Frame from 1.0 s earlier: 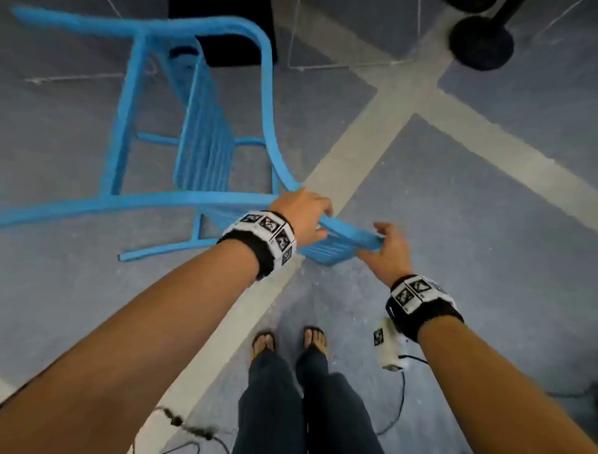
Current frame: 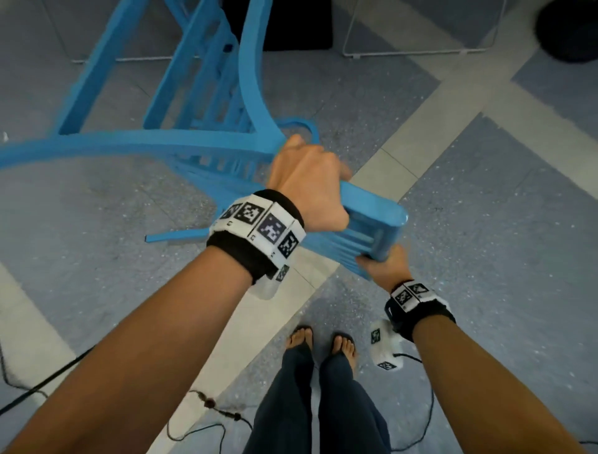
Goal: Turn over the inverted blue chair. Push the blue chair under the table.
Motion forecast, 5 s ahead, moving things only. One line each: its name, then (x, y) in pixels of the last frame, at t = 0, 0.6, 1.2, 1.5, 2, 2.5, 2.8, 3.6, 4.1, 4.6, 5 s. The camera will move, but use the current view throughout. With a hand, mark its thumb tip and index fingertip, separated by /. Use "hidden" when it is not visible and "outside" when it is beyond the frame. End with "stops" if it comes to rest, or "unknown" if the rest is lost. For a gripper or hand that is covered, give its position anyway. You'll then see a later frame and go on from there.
blue slatted armchair: (229, 150) (117, 45) (202, 109) (208, 122) (196, 120) (226, 65) outside outside outside outside outside
left hand: (344, 206)/(340, 195) outside (122, 237)/(101, 225) (113, 237)/(88, 218) (121, 216)/(110, 179) (78, 114)/(93, 155) (60, 2)/(78, 61) outside outside outside outside
right hand: (356, 256)/(367, 246) (390, 90)/(403, 93) (277, 187)/(292, 172) (270, 203)/(284, 193) (304, 141)/(348, 146) (378, 65)/(409, 127) outside/(365, 33) outside outside outside outside

